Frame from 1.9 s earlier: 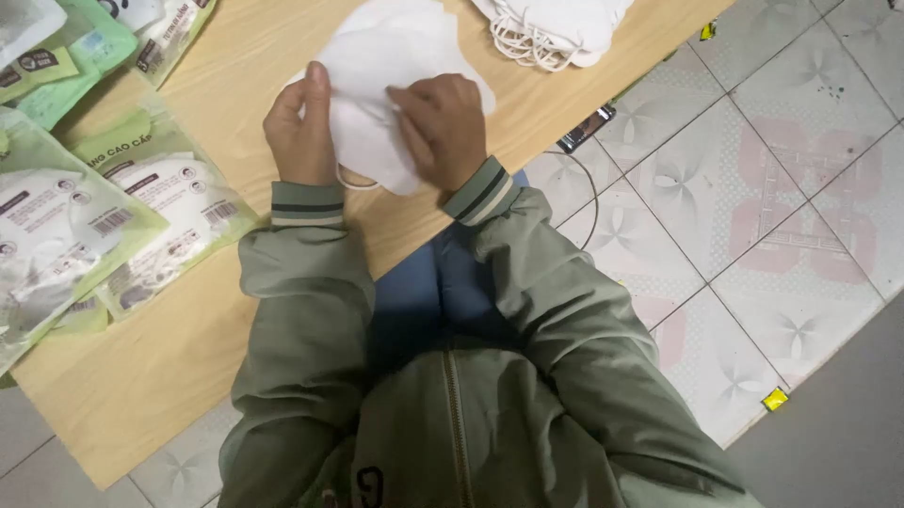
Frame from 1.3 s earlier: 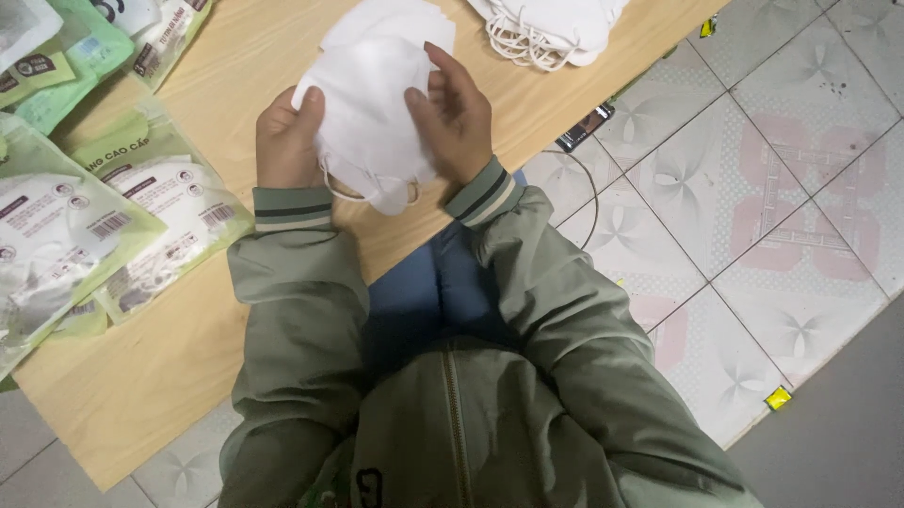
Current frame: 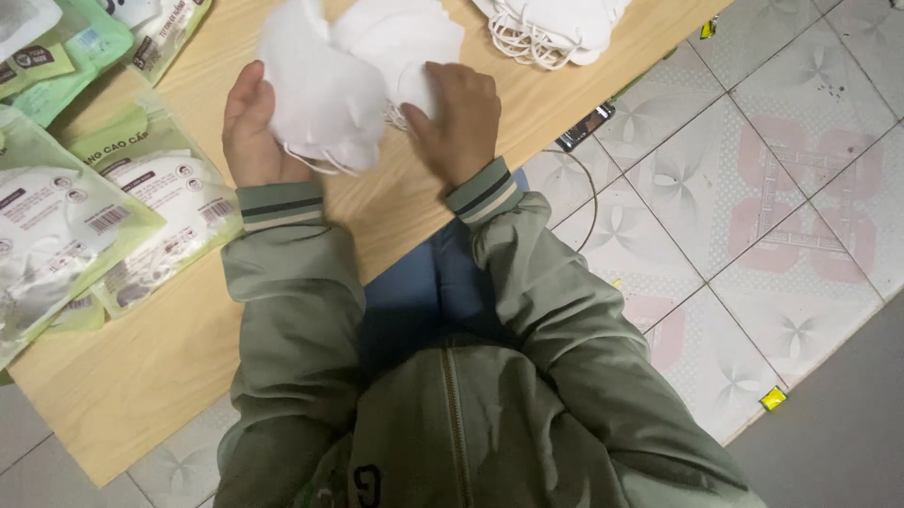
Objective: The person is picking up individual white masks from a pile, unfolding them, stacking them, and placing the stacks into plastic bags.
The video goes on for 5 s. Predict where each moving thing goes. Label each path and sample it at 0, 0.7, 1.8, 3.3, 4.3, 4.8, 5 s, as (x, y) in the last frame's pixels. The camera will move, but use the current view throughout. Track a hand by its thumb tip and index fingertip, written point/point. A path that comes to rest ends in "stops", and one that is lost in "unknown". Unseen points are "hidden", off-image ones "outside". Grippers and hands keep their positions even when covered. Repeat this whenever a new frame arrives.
stack of white masks: (322, 87) (306, 85) (314, 90) (303, 85) (348, 122) (363, 102) (359, 103)
small pile of white masks: (407, 51) (407, 51) (407, 51) (397, 51) (428, 44) (434, 35) (434, 35)
left hand: (269, 88)/(256, 69) (256, 90)/(236, 74) (259, 85)/(244, 79) (258, 92)/(241, 68) (295, 104)/(302, 84) (302, 71)/(324, 73) (309, 85)/(320, 74)
right hand: (404, 106)/(428, 66) (462, 75)/(454, 79) (416, 106)/(423, 67) (424, 100)/(426, 83) (465, 65)/(464, 61) (431, 83)/(429, 69) (422, 96)/(417, 85)

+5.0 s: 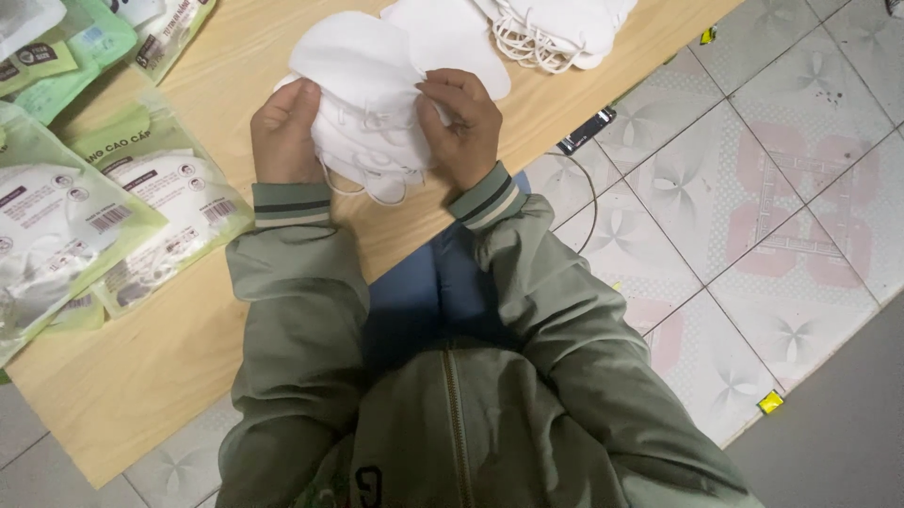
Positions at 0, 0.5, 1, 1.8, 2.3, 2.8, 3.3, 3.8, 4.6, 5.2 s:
left hand: (312, 85)/(322, 75) (304, 93)/(305, 102) (299, 91)/(303, 84) (310, 82)/(313, 65) (291, 102)/(275, 124) (289, 92)/(284, 107) (288, 88)/(284, 105) (284, 63)/(340, 55) (309, 109)/(301, 70) (317, 67)/(304, 103)
right hand: (424, 98)/(419, 87) (464, 76)/(469, 59) (438, 82)/(436, 62) (440, 81)/(439, 66) (452, 77)/(456, 55) (466, 70)/(466, 78) (464, 76)/(463, 67) (406, 112)/(400, 108) (447, 84)/(436, 80) (382, 138)/(371, 125)

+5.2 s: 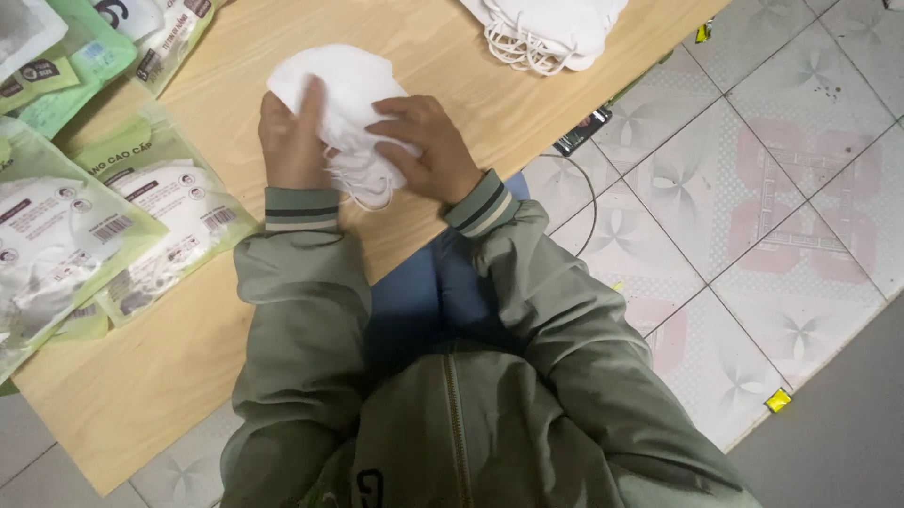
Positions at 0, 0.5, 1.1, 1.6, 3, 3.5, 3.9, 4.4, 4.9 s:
stack of white masks: (350, 116) (258, 76) (334, 117) (351, 109) (328, 115) (339, 124) (341, 129) (338, 122) (345, 127)
small pile of white masks: hidden (351, 112) (414, 60) stops
left hand: (313, 76)/(301, 112) (215, 93)/(227, 62) (295, 110)/(257, 83) (263, 67)/(307, 78) (279, 107)/(224, 58) (288, 107)/(290, 82) (260, 66)/(290, 109) (288, 111)/(248, 59) (277, 77)/(301, 88)
right hand: (379, 144)/(367, 131) (345, 183)/(333, 154) (431, 92)/(445, 62) (409, 107)/(406, 95) (396, 120)/(391, 103) (450, 85)/(444, 69) (391, 140)/(384, 115) (447, 104)/(440, 83) (444, 77)/(435, 66)

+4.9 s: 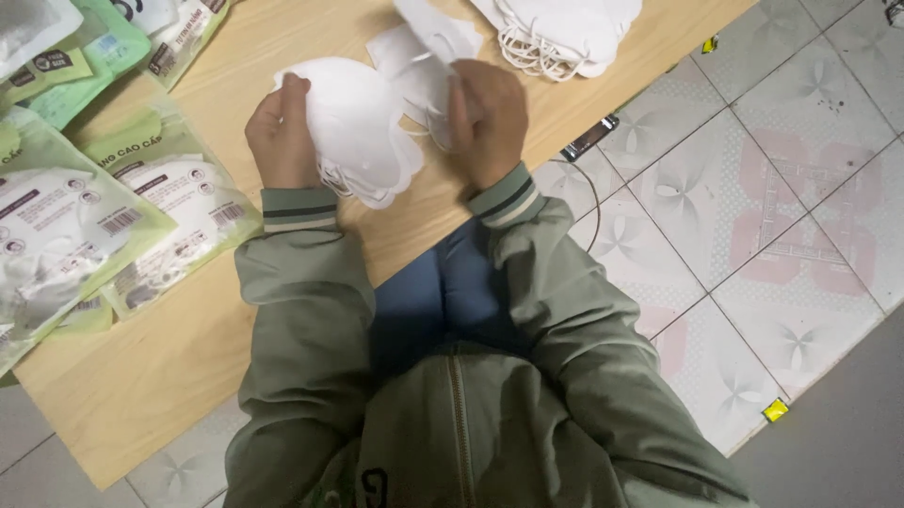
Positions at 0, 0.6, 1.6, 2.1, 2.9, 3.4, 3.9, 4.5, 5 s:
stack of white masks: (356, 127) (353, 127) (344, 115) (350, 120) (356, 119) (365, 118) (349, 108) (369, 115) (374, 116)
small pile of white masks: (421, 73) (421, 73) (421, 73) (421, 73) (443, 68) (445, 70) (441, 62) hidden hidden
left hand: (291, 75)/(314, 87) (298, 103)/(298, 84) (260, 77)/(307, 70) (245, 70)/(298, 80) (304, 99)/(305, 78) (321, 74)/(331, 81) (302, 97)/(290, 69) (333, 92)/(324, 80) (330, 109)/(332, 76)
right hand: (457, 80)/(448, 69) (439, 119)/(446, 89) (389, 147)/(385, 118) (466, 105)/(462, 104) (477, 131)/(466, 104) (392, 133)/(380, 123) (448, 116)/(448, 105) (381, 162)/(383, 135) (579, 48)/(571, 35)

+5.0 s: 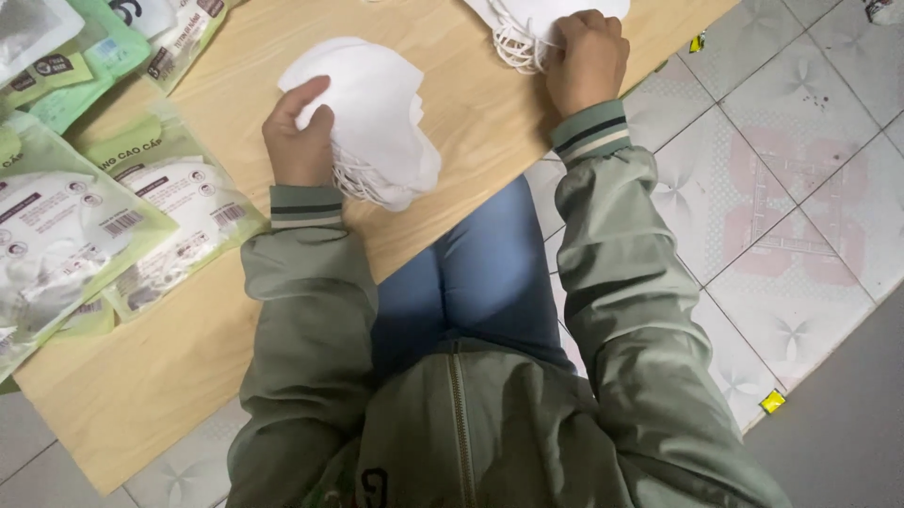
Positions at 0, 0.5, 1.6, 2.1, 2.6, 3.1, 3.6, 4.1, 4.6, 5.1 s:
stack of white masks: (367, 119) (369, 121) (391, 151) (401, 94) (405, 93) (411, 98) (413, 123) (411, 109) (386, 109) (351, 91)
left hand: (324, 112)/(325, 80) (327, 110)/(330, 84) (363, 105)/(362, 99) (314, 90)/(342, 69) (316, 92)/(340, 81) (350, 99)/(369, 104) (343, 100)/(368, 100) (344, 111)/(344, 136) (400, 148)/(367, 106) (340, 86)/(367, 93)
right hand: (567, 49)/(558, 37) (539, 23)/(546, 40) (401, 135)/(403, 108) (394, 131)/(403, 117) (387, 136)/(394, 118) (384, 137)/(391, 117) (385, 147)/(391, 124) (386, 155)/(390, 130) (388, 163)/(392, 135) (428, 112)/(408, 101)

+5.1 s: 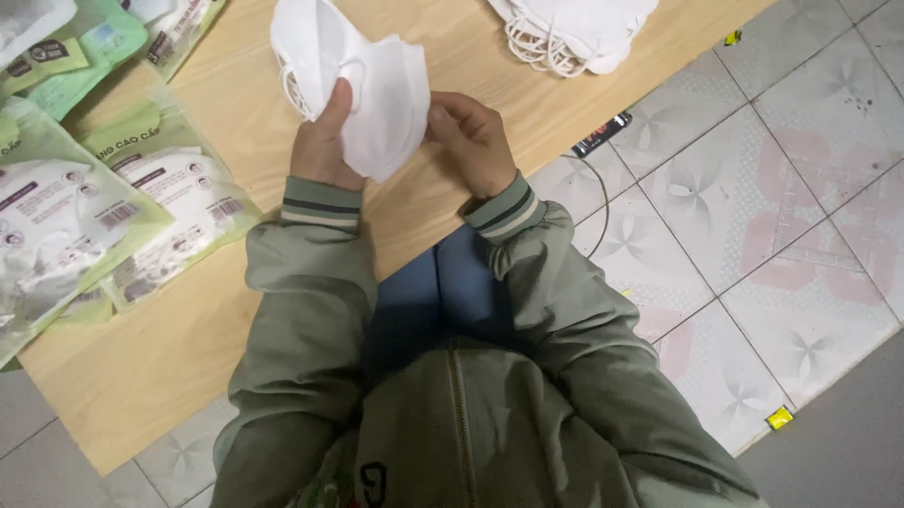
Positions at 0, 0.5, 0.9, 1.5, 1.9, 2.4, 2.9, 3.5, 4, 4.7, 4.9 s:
left hand: (342, 81)/(373, 86) (346, 79)/(385, 64) (347, 80)/(380, 64) (343, 78)/(380, 62) (345, 80)/(377, 66) (345, 79)/(384, 66) (343, 79)/(380, 69) (344, 81)/(376, 65) (341, 78)/(377, 73) stops
right hand: (435, 111)/(415, 98) (429, 123)/(420, 105) (446, 107)/(421, 116) (443, 109)/(423, 93) (442, 110)/(424, 95) (441, 110)/(423, 94) (433, 118)/(431, 80) (436, 113)/(424, 94) stops

